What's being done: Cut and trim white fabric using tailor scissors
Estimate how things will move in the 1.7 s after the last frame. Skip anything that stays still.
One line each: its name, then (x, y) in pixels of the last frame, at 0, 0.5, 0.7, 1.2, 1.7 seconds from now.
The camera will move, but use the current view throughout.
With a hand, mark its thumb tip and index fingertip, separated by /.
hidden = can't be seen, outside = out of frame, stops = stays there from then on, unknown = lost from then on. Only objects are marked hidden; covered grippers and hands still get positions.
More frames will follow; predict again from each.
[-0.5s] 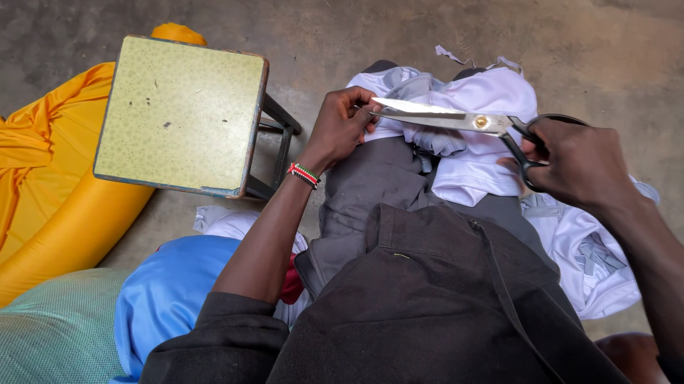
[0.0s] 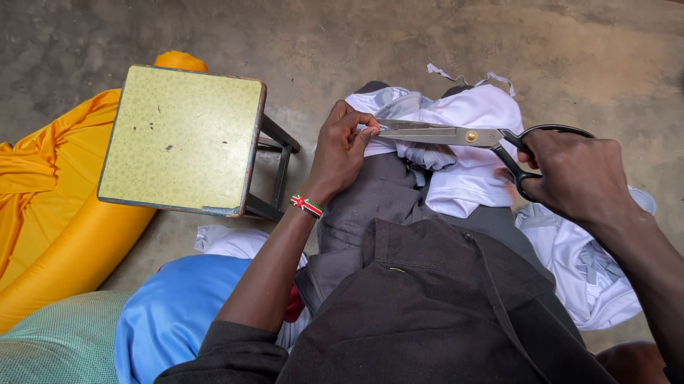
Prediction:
black-handled tailor scissors: (471, 137) (445, 137) (456, 111) (408, 71) (476, 54)
white and grey fabric garment: (440, 117) (431, 117) (424, 125) (391, 116) (423, 102)
left hand: (375, 127)/(378, 128) (367, 125)/(371, 129) (306, 136)/(306, 108) (332, 143)/(317, 136) (350, 117)/(322, 88)
right hand: (532, 176)/(538, 164) (511, 162)/(508, 155) (483, 151)/(507, 150) (405, 134)/(427, 124) (455, 120)/(468, 113)

